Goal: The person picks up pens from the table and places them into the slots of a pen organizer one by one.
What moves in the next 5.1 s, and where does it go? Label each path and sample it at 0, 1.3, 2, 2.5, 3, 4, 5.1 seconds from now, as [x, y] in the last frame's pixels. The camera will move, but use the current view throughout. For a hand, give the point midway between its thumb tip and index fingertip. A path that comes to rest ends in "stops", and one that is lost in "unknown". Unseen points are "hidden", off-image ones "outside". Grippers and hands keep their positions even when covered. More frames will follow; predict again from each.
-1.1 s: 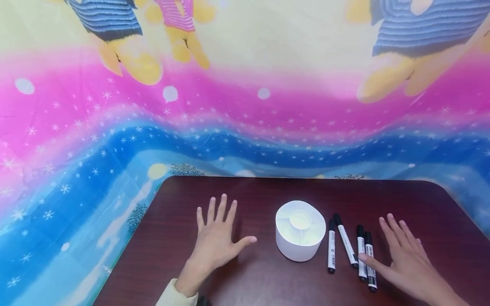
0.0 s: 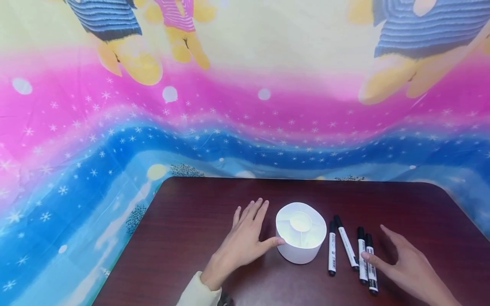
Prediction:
white marker with black cap: [371, 264] [371, 264] [371, 264] [371, 264] [371, 264] [371, 237] [333, 196]
left hand: [278, 220] [284, 223] [288, 226] stops
right hand: [377, 239] [374, 250] [374, 252] [373, 253] [375, 251] [375, 229] [341, 189]

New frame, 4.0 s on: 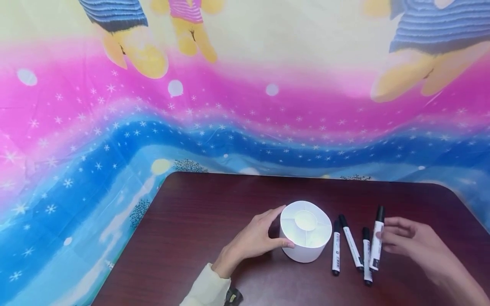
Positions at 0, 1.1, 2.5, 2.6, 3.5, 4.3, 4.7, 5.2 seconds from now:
white marker with black cap: [377, 238] [340, 196] [336, 198] [335, 199] [331, 202] [286, 210] stops
right hand: [381, 229] [348, 189] [343, 192] [343, 193] [336, 197] [330, 199] [332, 199] [338, 197]

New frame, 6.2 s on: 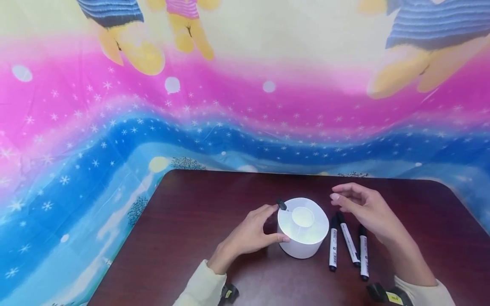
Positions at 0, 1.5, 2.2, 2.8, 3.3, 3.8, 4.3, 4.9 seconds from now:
white marker with black cap: [364, 252] [364, 252] [364, 252] [365, 251] [365, 228] [346, 204] [335, 193] [333, 193]
right hand: [336, 195] [372, 227] [368, 241] [367, 241] [372, 220] [351, 199] [343, 188] [340, 190]

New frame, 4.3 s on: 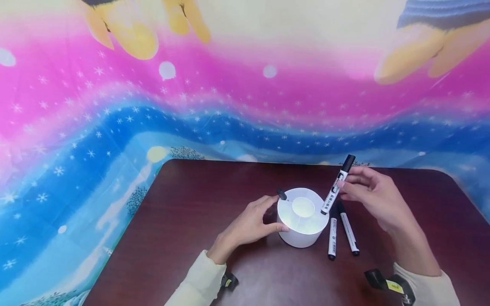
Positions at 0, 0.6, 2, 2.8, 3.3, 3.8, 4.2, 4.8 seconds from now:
white marker with black cap: [338, 184] [335, 185] [331, 190] [326, 192] [290, 190] stops
right hand: [345, 178] [342, 181] [337, 182] [331, 185] [332, 183] [343, 185] [355, 196] [358, 208]

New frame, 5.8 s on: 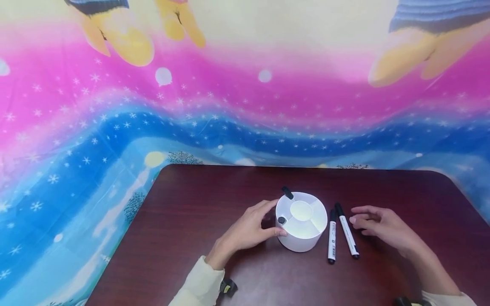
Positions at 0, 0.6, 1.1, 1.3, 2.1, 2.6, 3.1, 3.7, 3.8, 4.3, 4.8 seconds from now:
white marker with black cap: [347, 230] [347, 230] [348, 232] [352, 226] [349, 206] [340, 199] [338, 199] [334, 203] [334, 203] [333, 204] [329, 204]
right hand: [355, 216] [349, 220] [350, 223] [354, 218] [357, 201] [347, 195] [347, 194] [343, 196] [342, 197] [341, 196] [338, 199]

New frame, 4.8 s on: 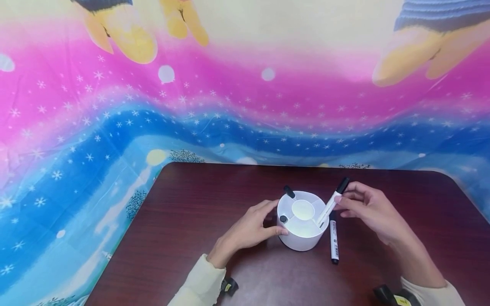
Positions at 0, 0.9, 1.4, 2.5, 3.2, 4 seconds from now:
white marker with black cap: [332, 202] [327, 203] [318, 223] stops
right hand: [340, 199] [334, 199] [337, 193] [346, 191] stops

